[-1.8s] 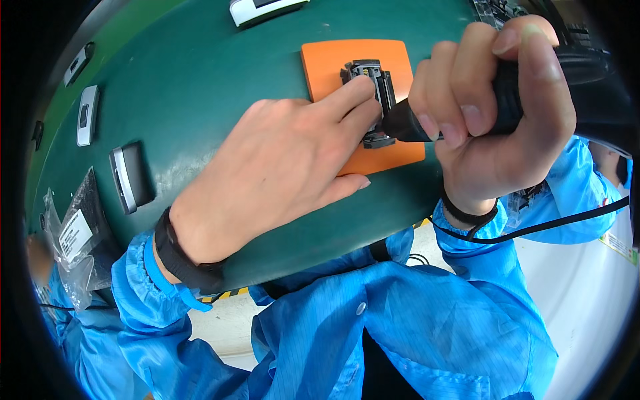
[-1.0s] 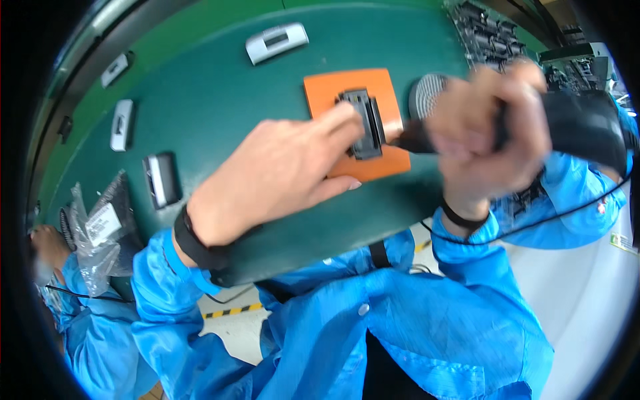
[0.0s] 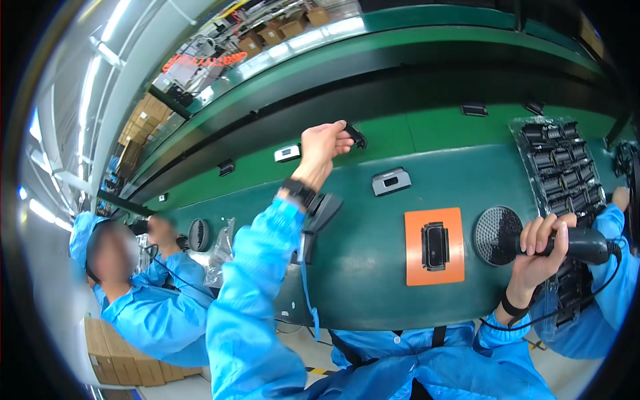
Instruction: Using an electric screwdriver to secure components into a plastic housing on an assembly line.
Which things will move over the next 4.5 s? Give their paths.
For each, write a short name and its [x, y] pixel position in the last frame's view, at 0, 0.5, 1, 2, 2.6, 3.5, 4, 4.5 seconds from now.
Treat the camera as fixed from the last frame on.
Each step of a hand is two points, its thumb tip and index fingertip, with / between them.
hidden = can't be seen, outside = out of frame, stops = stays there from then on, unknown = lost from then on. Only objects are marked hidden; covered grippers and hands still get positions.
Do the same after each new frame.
black electric screwdriver: [565, 244] [561, 243] [562, 244] [558, 246] [553, 245] [540, 210] [526, 207] [544, 189]
black and silver plastic housing: [353, 135] [376, 118] [376, 118] [376, 118] [376, 118] [376, 118] hidden hidden
black and silver plastic housing: [288, 153] [296, 148] [305, 143] [437, 235] [439, 242] stops
left hand: [344, 123]/[347, 129] [307, 130]/[297, 130] [306, 143]/[294, 131] [409, 251]/[421, 246] [413, 257]/[425, 252] [411, 291]/[427, 257] [414, 289]/[428, 257] [415, 284]/[427, 259]
right hand: [565, 224]/[556, 231] [561, 223]/[553, 231] [563, 222]/[555, 231] [558, 231]/[548, 231] [573, 232]/[561, 226] [537, 196]/[523, 199] [533, 193]/[517, 192] [539, 183]/[516, 181]

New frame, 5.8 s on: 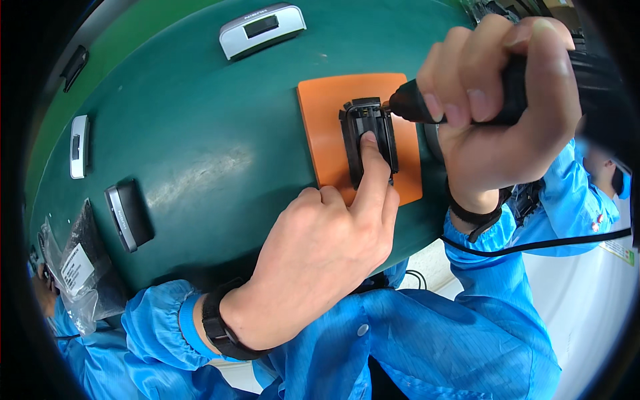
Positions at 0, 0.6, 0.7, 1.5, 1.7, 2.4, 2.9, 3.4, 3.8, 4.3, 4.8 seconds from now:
black electric screwdriver: [525, 90] [586, 128] [586, 128] [570, 108] [569, 110] [547, 95] [522, 74] [538, 93] [586, 132] [575, 125] [571, 125]
black and silver plastic housing: [368, 142] [359, 144] [356, 144] [351, 145] [350, 143] [363, 141] [369, 139] [368, 139] [359, 139] [355, 142] [359, 144]
left hand: [341, 208]/[350, 186] [340, 218]/[355, 178] [338, 221]/[355, 177] [342, 207]/[348, 177] [332, 222]/[350, 171] [343, 206]/[348, 182] [344, 204]/[353, 181] [343, 207]/[352, 182] [336, 223]/[355, 175] [337, 229]/[353, 164] [340, 230]/[353, 160]
right hand: [569, 68]/[511, 32] [616, 121]/[600, 96] [613, 118]/[595, 94] [556, 66]/[540, 91] [552, 67]/[540, 83] unknown

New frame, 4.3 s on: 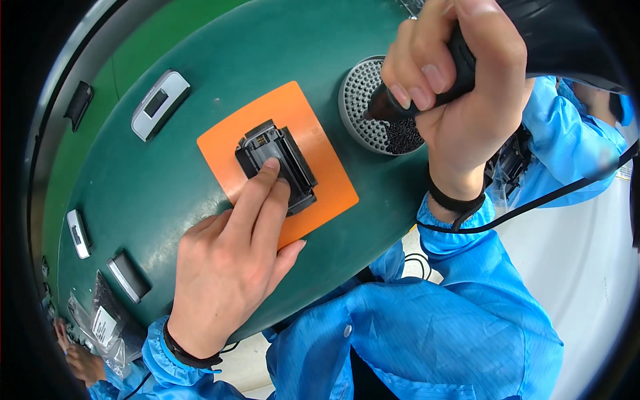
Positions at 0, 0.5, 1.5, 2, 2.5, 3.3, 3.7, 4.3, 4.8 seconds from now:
black electric screwdriver: [510, 48] [501, 51] [399, 178] [384, 172] [372, 231] [359, 250] [377, 222] [507, 53] [492, 48]
left hand: [287, 251]/[274, 190] [288, 252]/[272, 187] [289, 246]/[275, 188] [291, 245]/[274, 188] [286, 240]/[272, 191] [283, 233]/[271, 189] [288, 242]/[278, 188] [286, 253]/[275, 187] [288, 252]/[272, 187]
right hand: outside/[471, 46] outside/[459, 43] [521, 83]/[346, 131] [490, 62]/[322, 118] [469, 179]/[325, 211] [428, 241]/[336, 225] [497, 233]/[375, 187] outside/[466, 4] outside/[432, 15]

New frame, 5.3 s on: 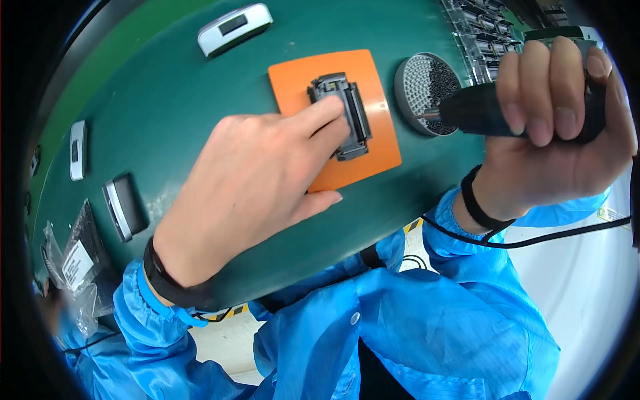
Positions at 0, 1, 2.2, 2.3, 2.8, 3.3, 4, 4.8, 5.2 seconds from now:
black electric screwdriver: [545, 110] [470, 122] hidden hidden [581, 136] [535, 117] [528, 111] [539, 124] [505, 126]
black and silver plastic housing: [339, 115] [353, 107] [348, 107] [347, 109] [337, 108] outside outside outside outside
left hand: [315, 195]/[331, 132] [320, 185]/[327, 133] [324, 181]/[324, 138] [325, 183]/[324, 142] [312, 165]/[320, 131] outside outside unknown

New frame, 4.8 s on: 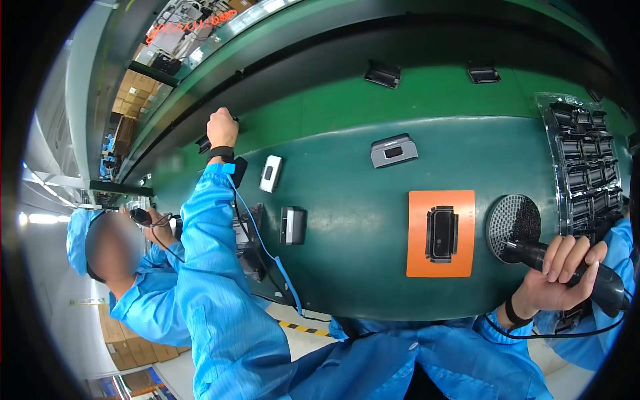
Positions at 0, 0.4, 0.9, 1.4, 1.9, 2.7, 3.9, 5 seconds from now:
black electric screwdriver: [575, 270] [561, 265] [572, 298] [572, 292] [571, 275] [563, 240] [551, 238] [501, 220]
black and silver plastic housing: [233, 121] [427, 252] [448, 237] [454, 236] [448, 234] [441, 236] [445, 234] [452, 235]
left hand: [226, 123]/[224, 122] [415, 222]/[433, 206] [428, 223]/[420, 223] [439, 240]/[449, 227] [433, 263]/[441, 252] [417, 285]/[439, 253] [417, 283]/[435, 253] [420, 275]/[432, 260]
right hand: [593, 264]/[585, 259] [592, 259]/[580, 270] [593, 303]/[587, 292] [595, 297]/[588, 286] [602, 280]/[592, 266] [575, 220]/[557, 210] [568, 223]/[549, 216] [537, 206]/[495, 198]

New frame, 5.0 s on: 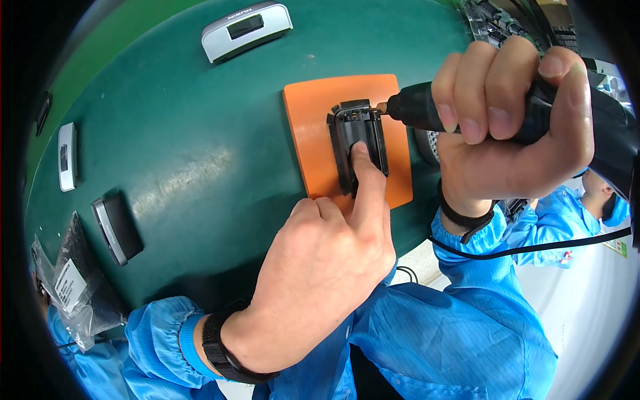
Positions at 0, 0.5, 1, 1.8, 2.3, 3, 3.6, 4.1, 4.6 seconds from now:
black electric screwdriver: [525, 112] [520, 111] [568, 140] [553, 137] [562, 142] [528, 89] [528, 104] [528, 119] [574, 164]
black and silver plastic housing: [358, 146] [357, 145] [349, 146] [339, 150] [340, 150] [356, 142] [355, 140] [356, 141] [344, 144]
left hand: [328, 223]/[337, 194] [329, 221]/[341, 191] [330, 221]/[343, 185] [313, 237]/[338, 184] [316, 234]/[339, 183] [329, 220]/[342, 183] [326, 214]/[340, 181] [327, 221]/[334, 192] [327, 230]/[344, 182]
right hand: [582, 101]/[551, 70] [570, 84]/[528, 65] [613, 139]/[599, 124] [572, 123]/[551, 109] [570, 123]/[550, 112] [572, 65]/[533, 39] unknown

